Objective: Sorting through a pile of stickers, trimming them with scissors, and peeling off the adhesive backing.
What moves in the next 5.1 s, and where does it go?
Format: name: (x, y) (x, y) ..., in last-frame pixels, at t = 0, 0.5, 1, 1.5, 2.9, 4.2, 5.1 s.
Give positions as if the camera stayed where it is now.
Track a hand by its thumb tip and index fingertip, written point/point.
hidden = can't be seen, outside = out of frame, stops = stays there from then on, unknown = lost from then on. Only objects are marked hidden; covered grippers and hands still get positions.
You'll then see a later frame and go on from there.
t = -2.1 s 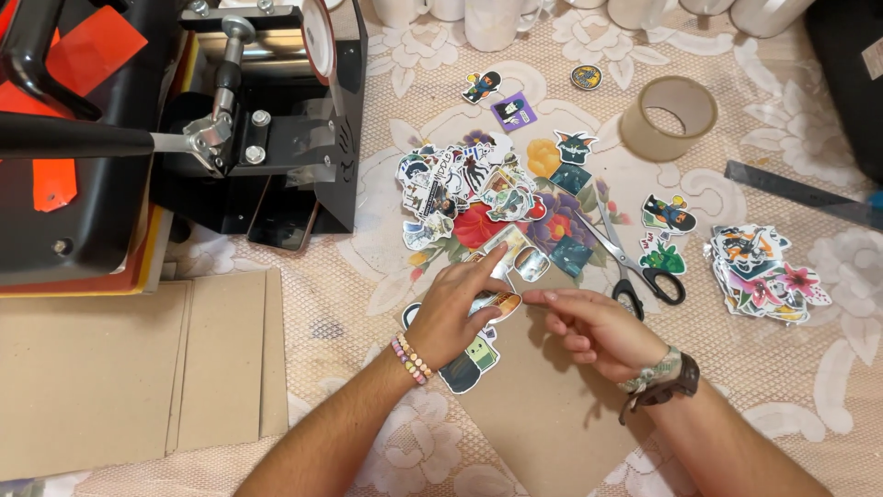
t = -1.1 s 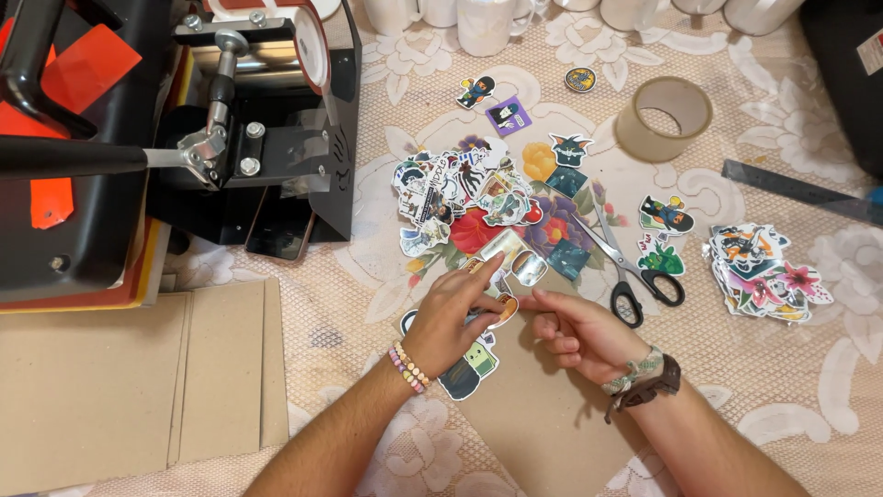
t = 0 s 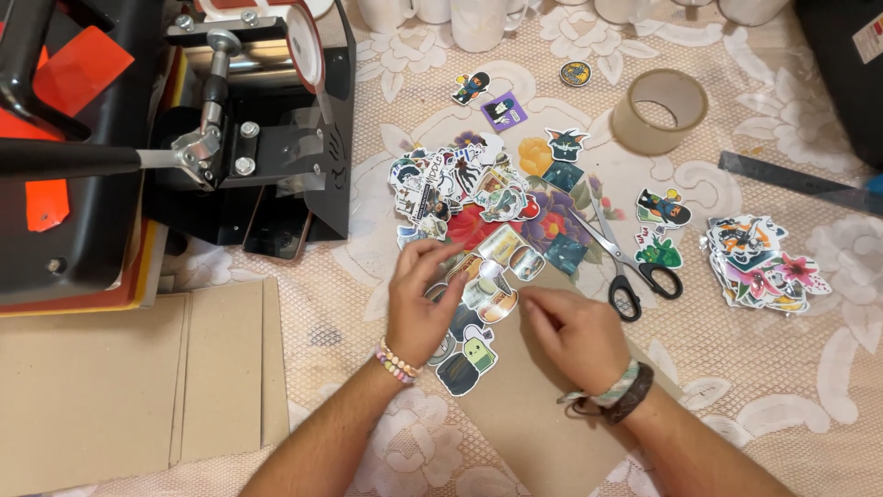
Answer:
small strip of clear tape: hidden (561, 267) (542, 279) (552, 290) (525, 358) (518, 354) (517, 355)
left hand: (464, 274)/(462, 243) (510, 292)/(497, 285) (518, 290)/(503, 291) (521, 291)/(502, 296) (500, 367)/(506, 368) (501, 354)/(502, 320) (512, 363)/(514, 347)
right hand: (530, 305)/(517, 292) (604, 304)/(625, 269) (569, 288)/(582, 266) (579, 293)/(592, 292) (539, 354)/(536, 359) (563, 364)/(544, 358) (536, 362)/(538, 358)

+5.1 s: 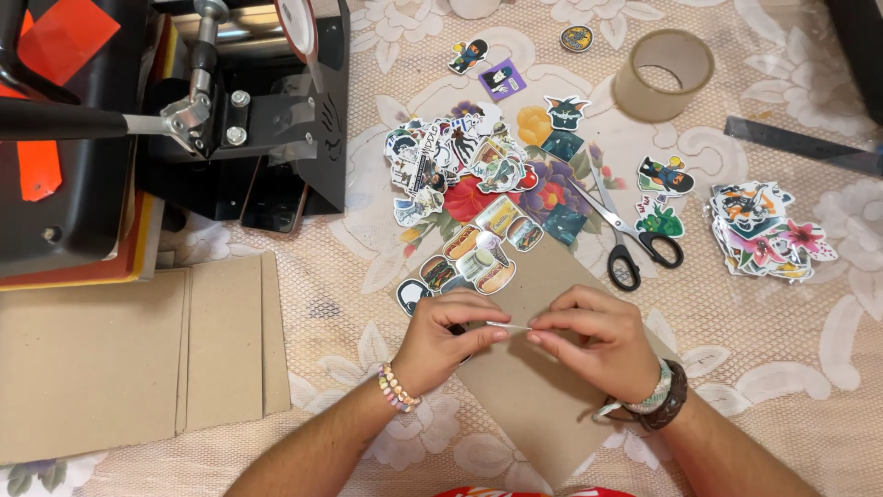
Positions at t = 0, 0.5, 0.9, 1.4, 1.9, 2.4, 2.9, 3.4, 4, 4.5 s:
black-handled scissors: (620, 228) (620, 228) (612, 224) (623, 232) (578, 362) (583, 351) (587, 310) (558, 303) (632, 239) (640, 248)
small strip of clear tape: (510, 326) (496, 293) (490, 291) (493, 292) (541, 272) (560, 287) hidden hidden hidden hidden
left hand: (507, 334)/(508, 318) (481, 301)/(482, 292) (478, 299)/(478, 285) (477, 295)/(481, 287) (506, 279)/(522, 270) (537, 291)/(542, 283) (575, 355)/(558, 258) (535, 277)/(544, 257) (352, 247)/(325, 215) (361, 247)/(340, 216)
right hand: (530, 332)/(532, 328) (573, 286)/(583, 250) (622, 266)/(626, 227) (624, 273)/(633, 226) (526, 382)/(558, 356) (538, 350)/(557, 344) (564, 313)/(573, 316) (563, 307)/(563, 303) (646, 280)/(645, 243) (531, 195)/(527, 180)

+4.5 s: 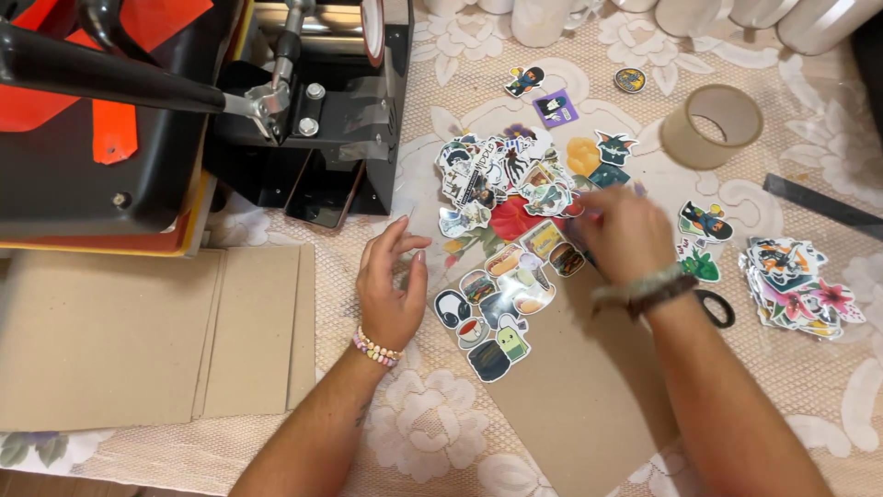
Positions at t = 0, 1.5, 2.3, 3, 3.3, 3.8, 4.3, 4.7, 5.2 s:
reddish-brown food sticker: hidden hidden (587, 213) (587, 408) (585, 409) (581, 402) (555, 363) (543, 346) (550, 325)
left hand: (418, 253)/(404, 220) (421, 257)/(408, 220) (420, 258)/(412, 219) outside/(566, 476) outside (563, 445)/(557, 442) (563, 379)/(510, 298) (529, 349)/(494, 275) (490, 392)/(493, 331)
right hand: (579, 223)/(577, 208) (529, 194)/(535, 173) (585, 207)/(593, 196) (635, 421)/(622, 414) (636, 428)/(622, 420) (639, 429)/(623, 423) (583, 375)/(586, 368) (568, 344)/(557, 334) (560, 317)/(564, 285)

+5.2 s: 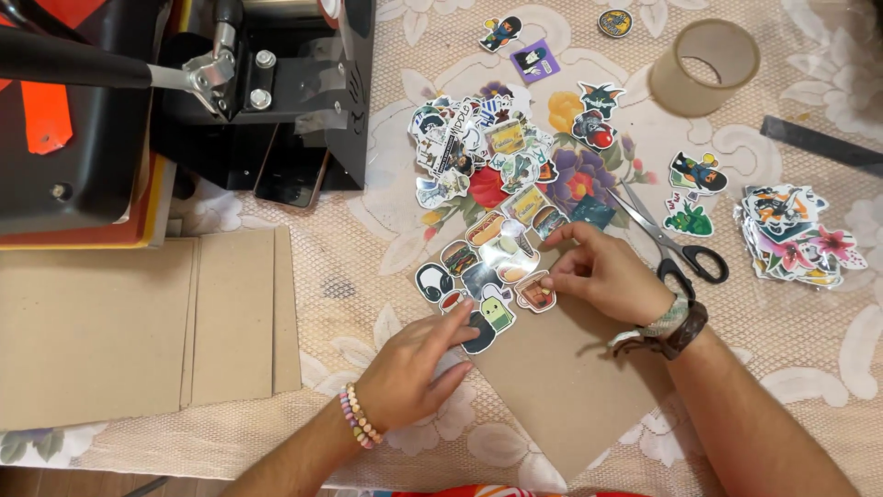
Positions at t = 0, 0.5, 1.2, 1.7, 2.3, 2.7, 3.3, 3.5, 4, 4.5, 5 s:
left hand: (471, 365)/(468, 303) (485, 327)/(494, 267) (504, 357)/(507, 288) (503, 355)/(494, 277) (506, 361)/(507, 283) (506, 364)/(511, 285) (504, 366)/(512, 286) (503, 364)/(511, 284) (415, 264)/(389, 209) (420, 265)/(415, 223) (389, 250)/(383, 234)
right hand: (544, 284)/(547, 251) (539, 283)/(536, 245) (529, 283)/(538, 248) (542, 277)/(545, 247) (534, 282)/(541, 250) (535, 284)/(541, 250) (524, 284)/(540, 246) (521, 281)/(542, 247) (538, 268)/(554, 249) (567, 236)/(581, 224) (680, 280)/(674, 242)

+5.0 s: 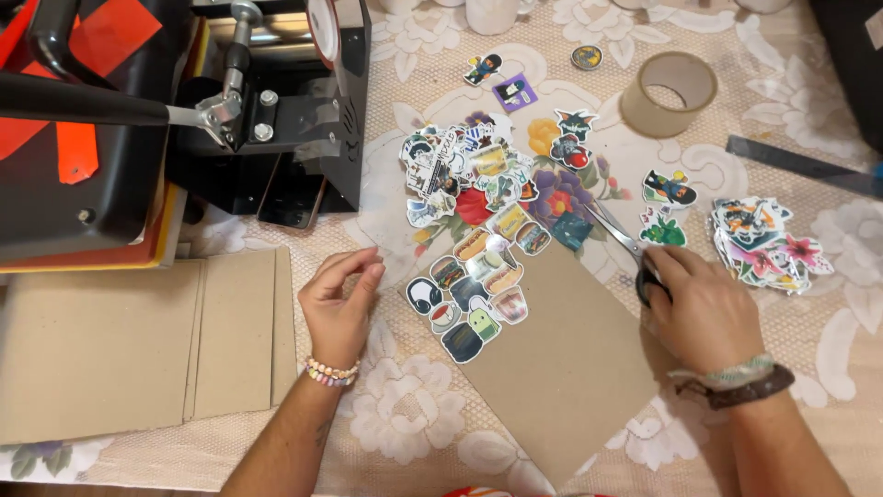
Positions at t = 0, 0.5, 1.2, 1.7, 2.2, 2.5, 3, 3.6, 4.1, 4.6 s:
black-handled scissors: (636, 251) (654, 296) (596, 322) (564, 351) (564, 342) (564, 319) (510, 287) (644, 250) (636, 252) (636, 252)
pale green round sticker: (504, 191) (504, 191) (504, 191) (504, 191) (504, 191) (504, 191) (504, 191) (504, 191) (504, 191) (526, 163)
left hand: (379, 265)/(374, 251) (413, 319)/(439, 307) (529, 334)/(532, 311) (533, 313)/(539, 299) (534, 308)/(540, 298) (499, 295)/(492, 249) (480, 260)/(484, 240) (404, 273)/(392, 236) (378, 256)/(371, 233) (376, 253)/(367, 227)
right hand: (655, 288)/(648, 253) (617, 319)/(637, 284) (557, 344)/(574, 313) (528, 369)/(545, 352) (533, 352)/(545, 351) (553, 331)/(556, 331) (528, 291)/(528, 282) (654, 287)/(658, 244) (509, 208)/(519, 182) (522, 177)/(529, 160)

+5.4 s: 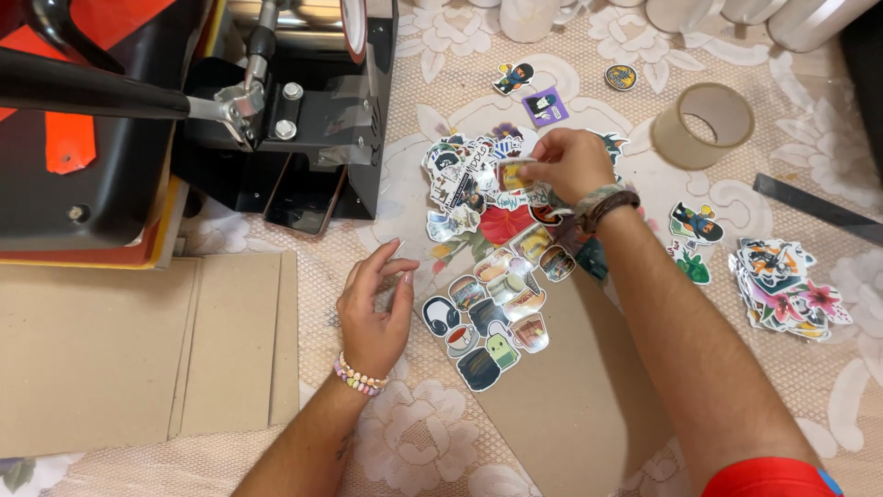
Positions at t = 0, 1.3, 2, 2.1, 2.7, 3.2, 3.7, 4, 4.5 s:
yellow rectangular sticker: (516, 175) (531, 408) (573, 427) (574, 425) (566, 411) (517, 389) (511, 400) stops
left hand: (406, 274)/(398, 243) (437, 333)/(466, 325) outside outside (545, 421)/(513, 420) (477, 453)/(475, 402) (484, 494)/(485, 409) (483, 491)/(486, 407) (483, 486)/(489, 406)
right hand: (522, 178)/(533, 166) (578, 433)/(561, 420) (582, 479)/(566, 476) (579, 477)/(566, 472) (572, 461)/(565, 461) (531, 376)/(532, 374) (520, 386)/(522, 341) (525, 385)/(524, 344) (526, 382)/(523, 354)

